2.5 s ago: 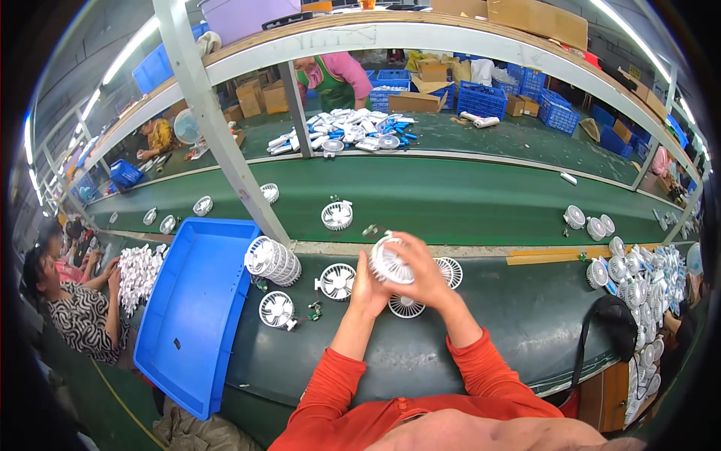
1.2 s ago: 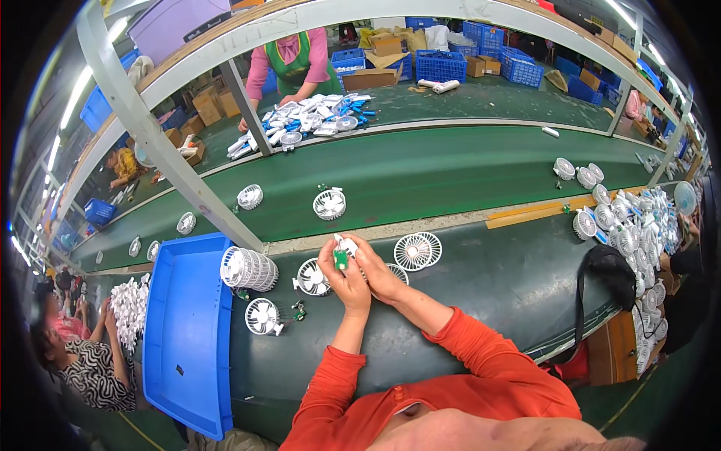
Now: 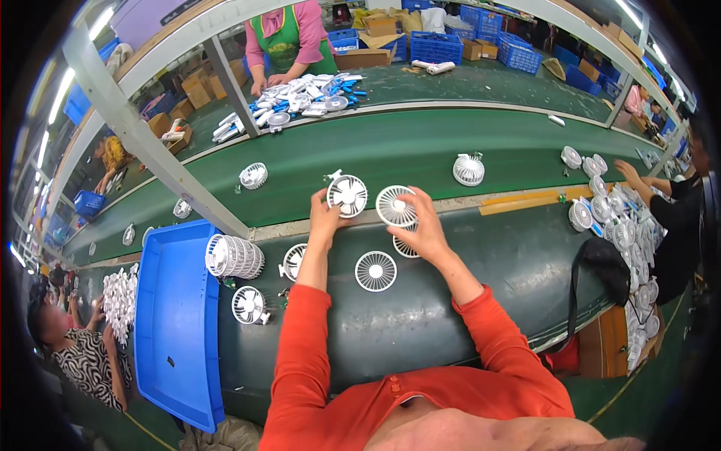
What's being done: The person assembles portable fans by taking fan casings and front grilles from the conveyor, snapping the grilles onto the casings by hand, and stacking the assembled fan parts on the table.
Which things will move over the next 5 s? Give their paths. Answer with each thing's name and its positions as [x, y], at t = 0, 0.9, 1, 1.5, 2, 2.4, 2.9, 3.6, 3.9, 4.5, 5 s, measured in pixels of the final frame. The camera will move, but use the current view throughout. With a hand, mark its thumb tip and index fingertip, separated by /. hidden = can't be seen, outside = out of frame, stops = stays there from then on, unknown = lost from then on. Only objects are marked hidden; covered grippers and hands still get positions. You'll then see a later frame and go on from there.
white fan casing with blades: [347, 195] [365, 240] [367, 240] [381, 243] [415, 187] [520, 182] stops
white round fan grille: [397, 205] [383, 237] [386, 237] [399, 244] [416, 184] [521, 179] stops
white fan casing with blades: [254, 175] [254, 175] [254, 175] [254, 175] [254, 175] [283, 171] [356, 195] [422, 263] [428, 285] [408, 287] [400, 228]
white round fan grille: [408, 241] [408, 241] [408, 241] [408, 241] [408, 241] [400, 242] [410, 242] [422, 258] [426, 281] [413, 283] [404, 226]
left hand: [337, 209]/[330, 192] [322, 228]/[331, 210] [324, 230]/[330, 210] [333, 234]/[333, 214] [340, 215]/[324, 194] [284, 188]/[272, 172] [341, 194]/[339, 185] [377, 212]/[394, 211] [381, 233]/[409, 232] [354, 248]/[353, 234] [345, 268]/[336, 249]
right hand: [392, 231]/[401, 200] [345, 251]/[347, 217] [345, 250]/[346, 218] [349, 243]/[343, 221] [408, 199]/[427, 172] [389, 266]/[393, 238] [391, 257]/[399, 231] [389, 261]/[410, 226] [376, 277]/[387, 237] [392, 270]/[368, 255] [369, 212]/[375, 196]

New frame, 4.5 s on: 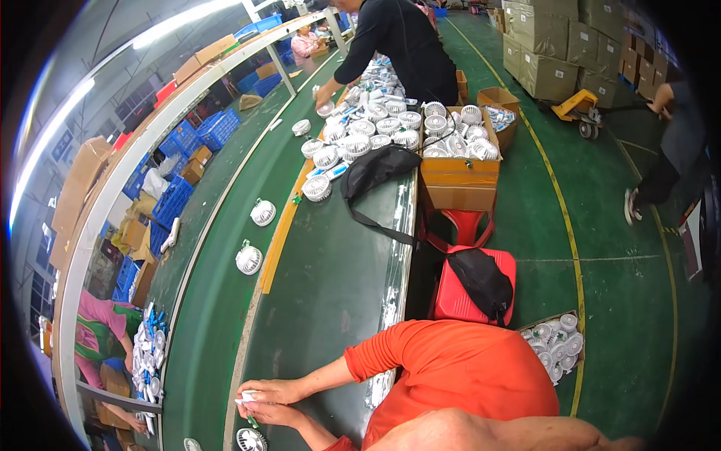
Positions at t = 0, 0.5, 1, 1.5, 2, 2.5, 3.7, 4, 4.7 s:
white fan casing with blades: [250, 400] [205, 386] [179, 368] stops
white round fan grille: [251, 395] [206, 382] [176, 369] stops
white fan casing with blades: [251, 441] [251, 441] [256, 433] [250, 414] [257, 410] [252, 410] [197, 333] stops
white round fan grille: [273, 397] [273, 397] [271, 398] [243, 409] [252, 408] [248, 408] [193, 334] stops
white fan casing with blades: [191, 445] [191, 445] [191, 445] [191, 445] [191, 445] [191, 445] [191, 445] [190, 400] [181, 430]
left hand: [255, 397]/[246, 391] [260, 414]/[245, 411] [249, 432]/[237, 429] [241, 420]/[243, 413] [244, 415]/[241, 399] [242, 412]/[238, 401] [224, 382]/[204, 389] [212, 374]/[185, 378] [188, 417]/[172, 426]
right hand: [251, 395]/[241, 400] [226, 376]/[219, 364] [298, 400]/[267, 396] [253, 410]/[244, 402] [272, 412]/[238, 408] [261, 418]/[232, 399] [243, 360]/[230, 356] [249, 363]/[238, 360] [248, 365]/[239, 363]

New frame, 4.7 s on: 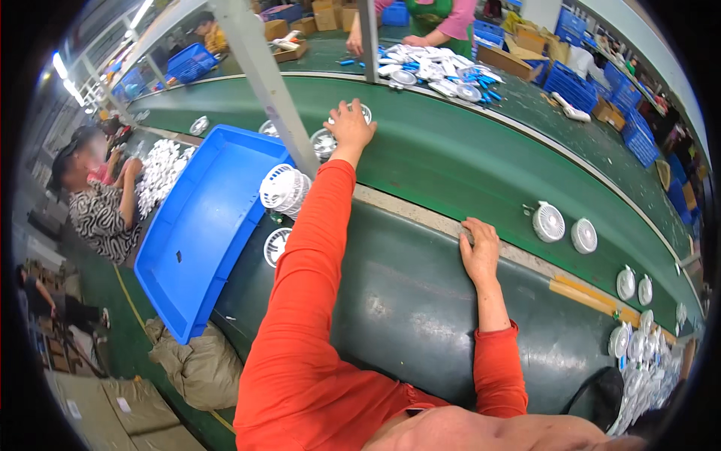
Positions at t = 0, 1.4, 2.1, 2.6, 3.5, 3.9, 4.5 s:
white fan casing with blades: [355, 116] [289, 237] [284, 235] stops
white fan casing with blades: [324, 143] [297, 246] [290, 245] stops
left hand: [373, 125]/[355, 101] [307, 257]/[297, 213] [371, 308]/[377, 299] [391, 321]/[396, 316] [392, 317]/[397, 313] stops

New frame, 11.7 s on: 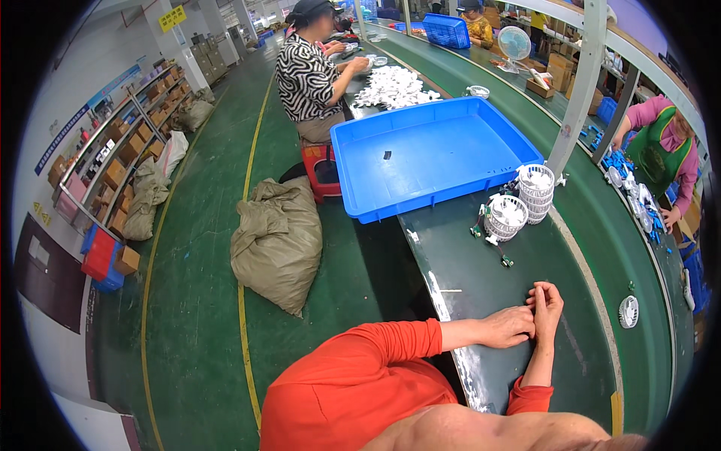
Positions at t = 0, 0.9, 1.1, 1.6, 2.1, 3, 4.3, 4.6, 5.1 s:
white fan casing with blades: [629, 311] [629, 311] [629, 311] [630, 336] [597, 222] [560, 214] [511, 197] stops
white fan casing with blades: hidden [579, 200] [579, 200] [579, 200] [579, 200] [550, 219] [508, 206] stops
left hand: [523, 340]/[528, 336] [519, 335]/[526, 333] [517, 334]/[524, 332] [517, 337]/[524, 335] [517, 341]/[523, 338] [521, 343]/[526, 339] [518, 334]/[524, 334] [525, 317]/[534, 314] [560, 316]/[564, 310]

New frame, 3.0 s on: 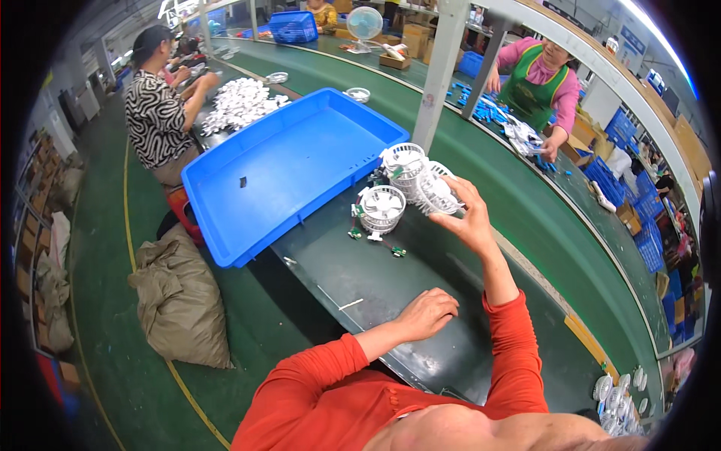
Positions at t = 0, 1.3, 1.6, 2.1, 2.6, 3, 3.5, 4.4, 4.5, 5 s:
white fan casing with blades: [442, 186] [382, 188] stops
white fan casing with blades: [433, 196] [382, 197] stops
left hand: [448, 318]/[452, 312] [442, 311]/[448, 309] [441, 293]/[449, 286] [477, 277]/[478, 270] [483, 284]/[485, 280] [482, 280]/[486, 278] [491, 276]/[492, 269] [500, 275]/[499, 273] stops
right hand: [433, 218]/[444, 179] [467, 277]/[477, 265] [461, 274]/[473, 263] [467, 277]/[470, 268] [473, 282]/[482, 270] [470, 283]/[476, 275] [472, 278]/[478, 267] [475, 283]/[478, 274] stops

